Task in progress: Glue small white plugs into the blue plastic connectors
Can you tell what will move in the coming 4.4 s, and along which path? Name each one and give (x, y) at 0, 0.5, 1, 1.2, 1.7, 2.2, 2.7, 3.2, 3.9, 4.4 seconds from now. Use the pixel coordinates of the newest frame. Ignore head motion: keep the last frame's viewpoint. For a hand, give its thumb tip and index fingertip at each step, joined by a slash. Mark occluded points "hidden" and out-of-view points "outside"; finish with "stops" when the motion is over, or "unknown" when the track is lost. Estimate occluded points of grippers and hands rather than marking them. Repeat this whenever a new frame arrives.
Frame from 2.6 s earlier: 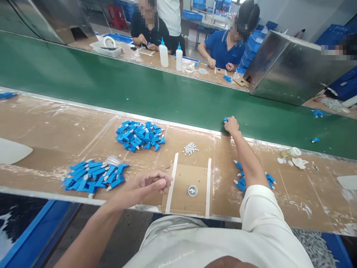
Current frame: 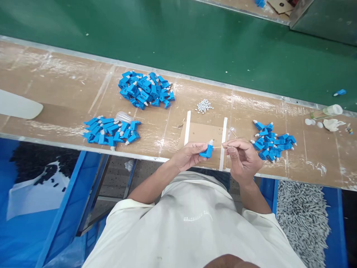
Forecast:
blue plastic connector with white tip: (208, 151) (207, 151) (206, 150) (197, 146) (192, 140) (192, 138) (198, 140) (205, 144) stops
small white plug: hidden hidden hidden hidden hidden (219, 110) (217, 131) (215, 141) (211, 142) hidden
left hand: (210, 146)/(210, 152) (210, 146)/(211, 151) (207, 145)/(211, 150) (198, 142)/(202, 144) (193, 136)/(196, 139) (193, 135)/(196, 134) (200, 136)/(203, 139) (206, 138)/(211, 142) (207, 142)/(211, 142) (209, 142)/(211, 142)
right hand: (230, 147)/(226, 147) (225, 148)/(222, 147) (228, 147)/(225, 145) (225, 142)/(221, 141) (218, 111)/(215, 111) (217, 113)/(216, 115) (217, 130)/(217, 131) (219, 140)/(218, 140) (212, 141)/(212, 144) (210, 143)/(212, 143)

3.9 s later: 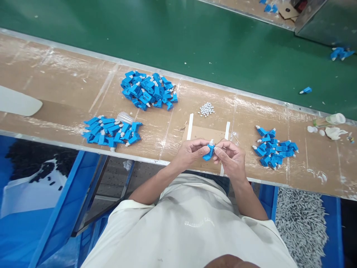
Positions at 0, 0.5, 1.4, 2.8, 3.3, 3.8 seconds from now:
blue plastic connector with white tip: (306, 91) (306, 91) (306, 91) (306, 91) (306, 91) (275, 66)
large heap of blue connectors: (148, 90) (148, 90) (148, 90) (158, 23) (129, 50) (129, 50)
left hand: (210, 148)/(213, 148) (212, 149)/(214, 148) (149, 88)/(145, 85) (169, 73)/(152, 38) (159, 62)/(135, 29) (193, 126)/(205, 109)
right hand: (215, 148)/(215, 150) (213, 150)/(215, 149) (233, 148)/(230, 147) (174, 75)/(179, 51) (235, 68)/(240, 57) (263, 82)/(262, 83)

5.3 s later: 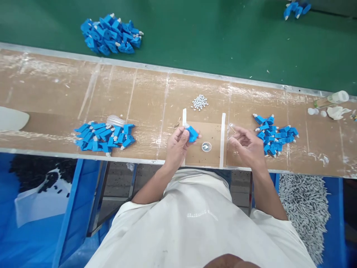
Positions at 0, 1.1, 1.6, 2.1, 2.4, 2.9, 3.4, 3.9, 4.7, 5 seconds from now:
blue plastic connector with white tip: (192, 134) (187, 131) (196, 139) (204, 147) (204, 148) (204, 148) (201, 148) (185, 141) (186, 138) (193, 138)
thin wooden glue stick: hidden (207, 143) (214, 142) (213, 143) (212, 143) (212, 142) (217, 142) (218, 126) hidden hidden
small white plug: hidden hidden hidden hidden hidden hidden hidden hidden (216, 105) (219, 117)
left hand: (190, 130)/(193, 132) (187, 130)/(186, 129) (197, 135)/(197, 142) (204, 142)/(204, 149) (204, 142)/(205, 149) (204, 143)/(205, 150) (200, 143)/(204, 147) (185, 136)/(189, 139) (186, 133)/(189, 137) (193, 133)/(196, 136)
right hand: (227, 140)/(230, 129) (207, 141)/(205, 143) (221, 137)/(220, 139) (224, 142)/(222, 143) (221, 142)/(219, 142) (220, 143)/(217, 143) (227, 140)/(226, 140) (220, 129)/(217, 125) (213, 107)/(214, 109) (218, 117)/(219, 116)

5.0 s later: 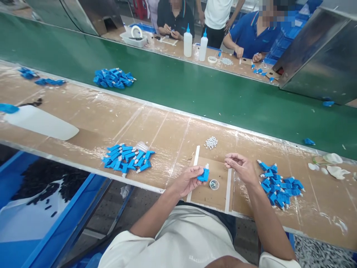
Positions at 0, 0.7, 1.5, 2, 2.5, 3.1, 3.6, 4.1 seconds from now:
blue plastic connector with white tip: (204, 175) (209, 179) (213, 179) (212, 178) (213, 180) (210, 177) (176, 130) (176, 132)
blue plastic connector with white tip: (310, 142) (310, 142) (310, 142) (310, 142) (310, 142) (310, 142) (310, 142) (243, 143)
small white plug: (226, 159) (229, 176) (219, 177) (217, 177) hidden hidden hidden hidden
left hand: (204, 170)/(205, 173) (209, 173)/(209, 178) (214, 175)/(213, 175) (213, 175)/(214, 174) (214, 177)/(215, 178) (213, 172)/(210, 172) (181, 136)/(179, 134) (218, 157)/(217, 150)
right hand: (226, 159)/(225, 158) (233, 177)/(233, 173) (220, 177)/(219, 176) (216, 178)/(217, 177) (218, 179)/(218, 173) (218, 181)/(214, 171) (273, 136)/(273, 133) (242, 145)/(240, 142)

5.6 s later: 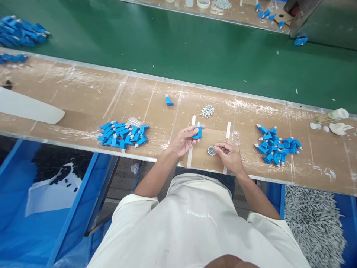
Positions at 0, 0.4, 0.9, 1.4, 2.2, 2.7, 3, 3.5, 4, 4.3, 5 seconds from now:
blue plastic connector with white tip: (197, 133) (199, 138) (209, 146) (208, 146) (207, 145) (192, 138) (188, 136) (186, 136) (185, 138) (185, 141) (186, 141)
thin wooden glue stick: (214, 148) (219, 146) (225, 145) (221, 146) (220, 146) (218, 143) hidden hidden hidden hidden hidden
small white plug: hidden hidden hidden hidden hidden hidden hidden hidden (217, 118) (218, 119) (223, 124)
left hand: (201, 130)/(204, 127) (203, 136)/(202, 136) (212, 144)/(213, 147) (214, 146)/(214, 151) (213, 146)/(214, 150) (198, 140)/(198, 142) (195, 142)/(195, 140) (196, 142)/(195, 139) (195, 141)/(195, 139) (197, 140)/(197, 140) (197, 140)/(197, 140)
right hand: (213, 147)/(212, 148) (220, 146)/(219, 149) (235, 142)/(234, 143) (230, 148)/(228, 145) (228, 148)/(226, 148) (219, 146)/(217, 143) (222, 120)/(221, 119) (214, 114)/(212, 116) (218, 119)/(217, 122) (221, 123)/(218, 124) (221, 125)/(222, 123)

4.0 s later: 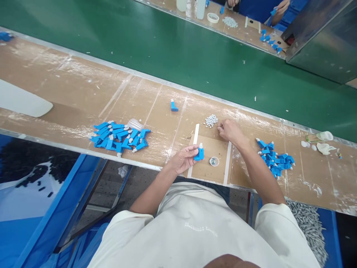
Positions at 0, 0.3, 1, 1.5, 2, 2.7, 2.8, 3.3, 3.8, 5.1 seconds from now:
blue plastic connector with white tip: (200, 154) (200, 154) (199, 153) (201, 153) (201, 154) (203, 158) (203, 158) (211, 158) (217, 158) (218, 159)
small white plug: (219, 128) (221, 130) (227, 136) (232, 138) (228, 140) (234, 146) (234, 147) (233, 153) (227, 156) (223, 156)
left hand: (199, 152)/(198, 149) (201, 151)/(201, 150) (201, 150)/(200, 150) (203, 151)/(202, 150) (203, 153)/(203, 149) (206, 156)/(204, 153) (205, 157)/(204, 153) (214, 156)/(212, 153) (220, 155)/(219, 154) (222, 157)/(218, 154)
right hand: (220, 129)/(219, 132) (222, 133)/(219, 134) (226, 137)/(226, 135) (234, 140)/(232, 138) (230, 141)/(228, 136) (238, 148)/(233, 144) (239, 148)/(234, 145) (237, 154)/(232, 150) (230, 157)/(225, 153) (222, 159)/(224, 155)

